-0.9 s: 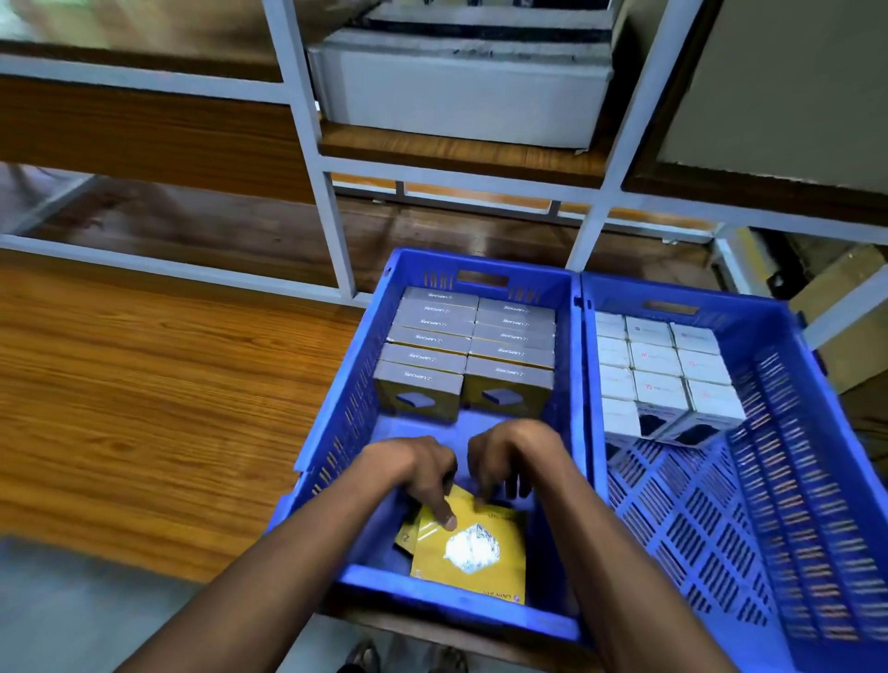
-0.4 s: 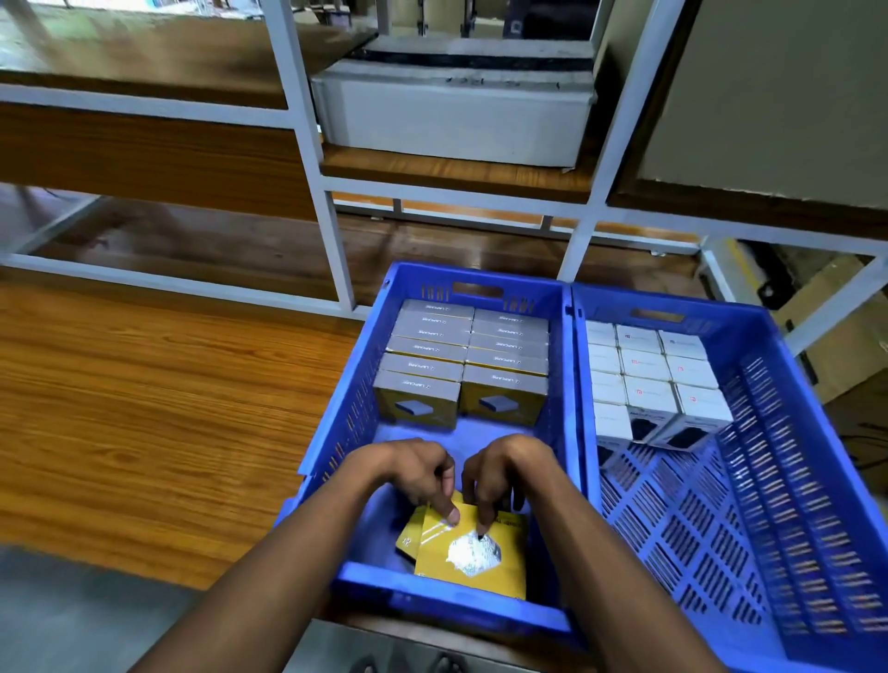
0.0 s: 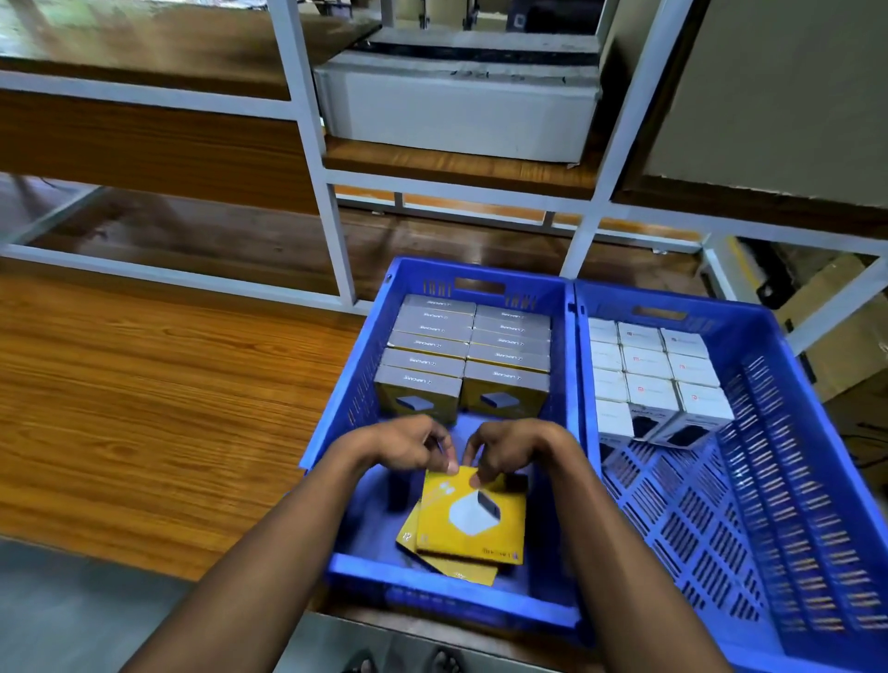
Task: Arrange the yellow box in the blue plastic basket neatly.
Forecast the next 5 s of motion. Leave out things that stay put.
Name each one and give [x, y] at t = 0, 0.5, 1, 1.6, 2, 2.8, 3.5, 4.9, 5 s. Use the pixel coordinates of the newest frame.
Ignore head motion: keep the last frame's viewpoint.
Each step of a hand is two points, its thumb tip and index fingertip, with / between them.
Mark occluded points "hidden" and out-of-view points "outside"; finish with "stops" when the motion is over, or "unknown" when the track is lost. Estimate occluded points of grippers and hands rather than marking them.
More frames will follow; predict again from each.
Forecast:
yellow product box: [472, 516] [459, 414] [469, 369] [480, 375] [480, 376] [498, 403] [501, 401] [511, 392] [511, 392]
yellow product box: [444, 556] [444, 556] [444, 556] [444, 556] [444, 556] [444, 556] [444, 556] [466, 436] [461, 427]
left hand: [456, 473]/[451, 467] [432, 350]/[440, 355] [456, 379]/[442, 339] [452, 392]/[457, 356] [453, 386]/[461, 352] [459, 411]/[471, 409] [428, 416]/[420, 410] [474, 405]/[464, 385] [467, 392]/[457, 371]
right hand: [472, 483]/[466, 468] [473, 372]/[471, 399] [498, 358]/[524, 306] [503, 378]/[501, 360] [512, 386]/[510, 362] [532, 402]/[521, 396] [507, 440]/[492, 408] [458, 373]/[456, 406] [449, 385]/[452, 403]

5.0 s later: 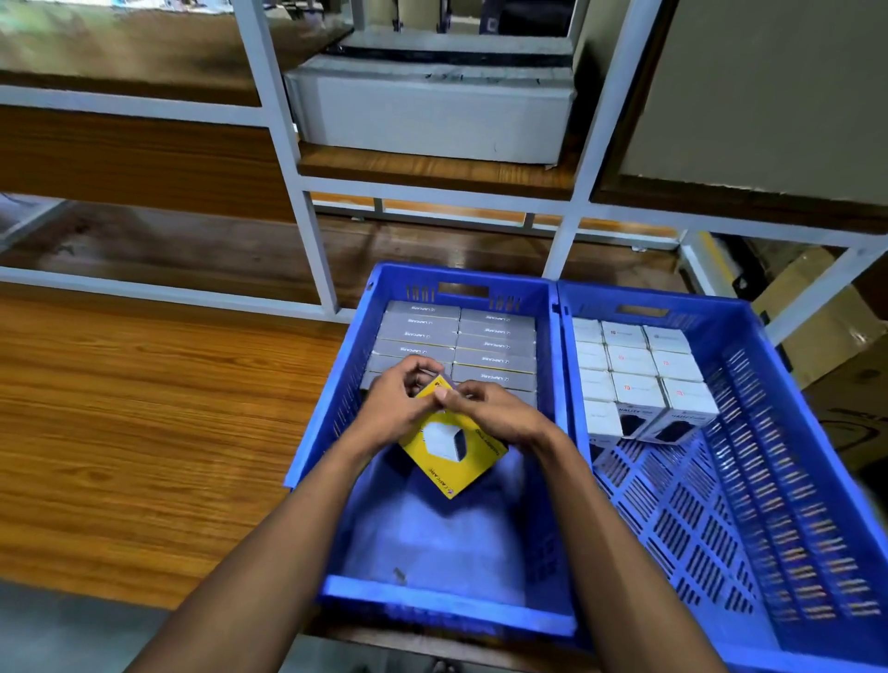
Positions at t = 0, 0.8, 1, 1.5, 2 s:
yellow product box: [448, 441] [456, 375] [449, 388] [428, 407] [408, 419]
left hand: [455, 398]/[444, 376] [445, 381]/[428, 341] [438, 388]/[428, 337] [401, 415]/[410, 370] [412, 433]/[394, 419]
right hand: [436, 392]/[439, 409] [472, 382]/[490, 349] [461, 399]/[484, 382] [449, 419]/[467, 402] [453, 462]/[445, 414]

